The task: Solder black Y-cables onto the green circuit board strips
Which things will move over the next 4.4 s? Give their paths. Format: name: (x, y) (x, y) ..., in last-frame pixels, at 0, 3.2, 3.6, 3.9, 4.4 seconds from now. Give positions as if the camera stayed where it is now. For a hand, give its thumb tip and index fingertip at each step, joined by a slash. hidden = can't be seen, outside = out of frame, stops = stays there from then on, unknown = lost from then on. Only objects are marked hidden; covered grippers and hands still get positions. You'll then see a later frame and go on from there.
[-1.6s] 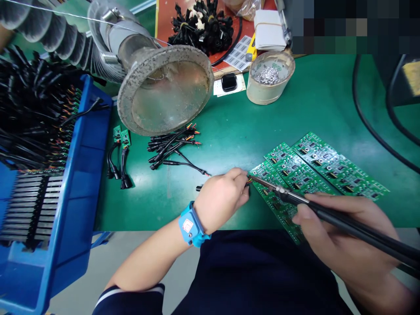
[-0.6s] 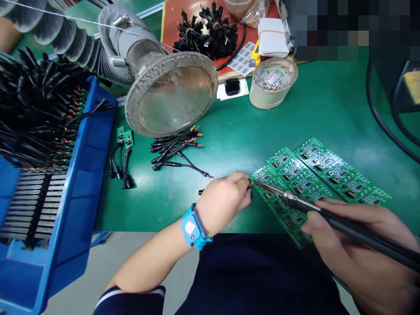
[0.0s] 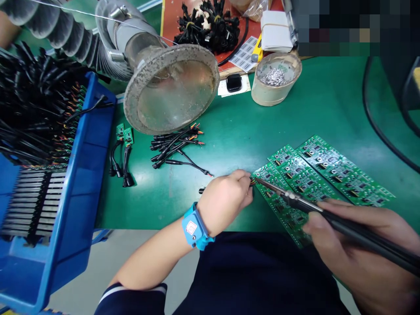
soldering iron: (332, 219) (309, 191) (316, 192) (319, 200) (357, 215)
black Y-cable: (228, 186) (205, 191) stops
black Y-cable: (188, 163) (251, 207) (261, 211) (266, 211) (246, 208)
left hand: (250, 189)/(252, 184) (271, 210)/(267, 206) (277, 203)/(273, 200) (275, 202)/(276, 198) (256, 197)/(257, 190)
right hand: (305, 216)/(316, 206) (281, 191)/(289, 161) (279, 191)/(285, 162) (282, 194)/(286, 174) (307, 204)/(324, 189)

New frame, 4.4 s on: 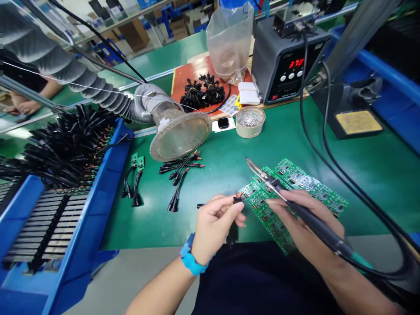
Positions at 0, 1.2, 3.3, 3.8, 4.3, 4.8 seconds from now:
soldering iron: (301, 211) (309, 248) hidden hidden hidden (315, 259)
black Y-cable: (233, 214) (225, 217) (226, 219) stops
left hand: (239, 205)/(241, 200) (245, 217)/(248, 204) (246, 215)/(245, 204) (246, 216)/(245, 204) (247, 216)/(245, 203) (247, 212)/(247, 208)
right hand: (275, 208)/(279, 195) (294, 242)/(288, 237) unknown

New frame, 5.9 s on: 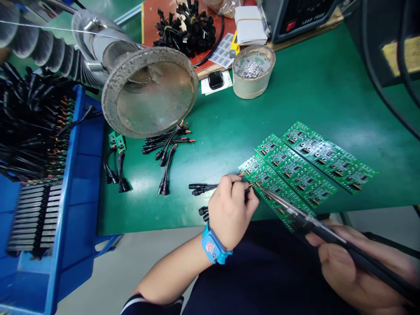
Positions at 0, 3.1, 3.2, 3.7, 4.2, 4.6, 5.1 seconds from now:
soldering iron: (335, 241) hidden (332, 221) (324, 213) (298, 185) (299, 188) (304, 195)
black Y-cable: (226, 199) (201, 220) stops
black Y-cable: (167, 170) (226, 191) (227, 193) (238, 200) (256, 207) (257, 212) (238, 208)
left hand: (248, 190)/(247, 186) (235, 192)/(227, 180) (231, 195)/(226, 184) (246, 201)/(248, 201) (274, 202)/(266, 202) (272, 206)/(272, 208) (253, 202)/(253, 202)

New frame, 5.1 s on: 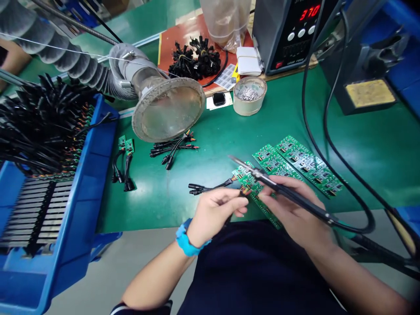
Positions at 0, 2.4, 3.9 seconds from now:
soldering iron: (287, 193) (321, 242) hidden
black Y-cable: (235, 205) (242, 210) (241, 209)
left hand: (248, 200)/(248, 200) (250, 208)/(248, 201) (251, 209)/(252, 199)
right hand: (266, 198)/(271, 180) (309, 241)/(307, 233) unknown

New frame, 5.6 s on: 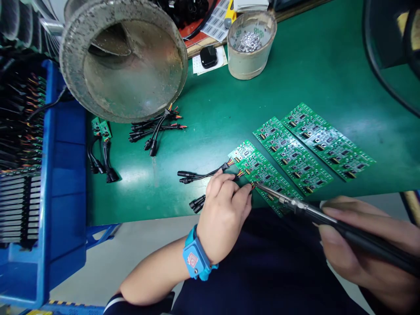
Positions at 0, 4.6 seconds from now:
black Y-cable: (239, 198) (233, 172)
black Y-cable: (158, 130) (158, 141)
left hand: (249, 196)/(253, 186) (178, 145)/(178, 130)

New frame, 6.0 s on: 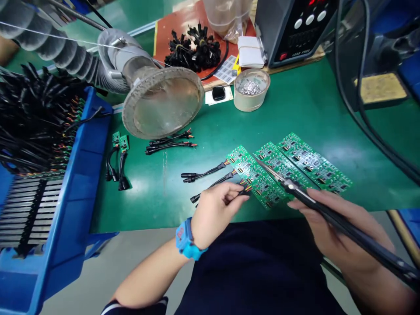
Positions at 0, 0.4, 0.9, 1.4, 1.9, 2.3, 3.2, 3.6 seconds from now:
soldering iron: (325, 212) (325, 234) (323, 231) (329, 231) (324, 228) (324, 228) (322, 225) (321, 225)
black Y-cable: (233, 196) (238, 201) stops
right hand: (302, 211)/(307, 195) (310, 231)/(309, 232) (309, 229)/(308, 234) (315, 231)/(315, 231) (308, 225)/(308, 230) (307, 226)/(309, 230) (304, 224)/(307, 225) (305, 225)/(307, 223)

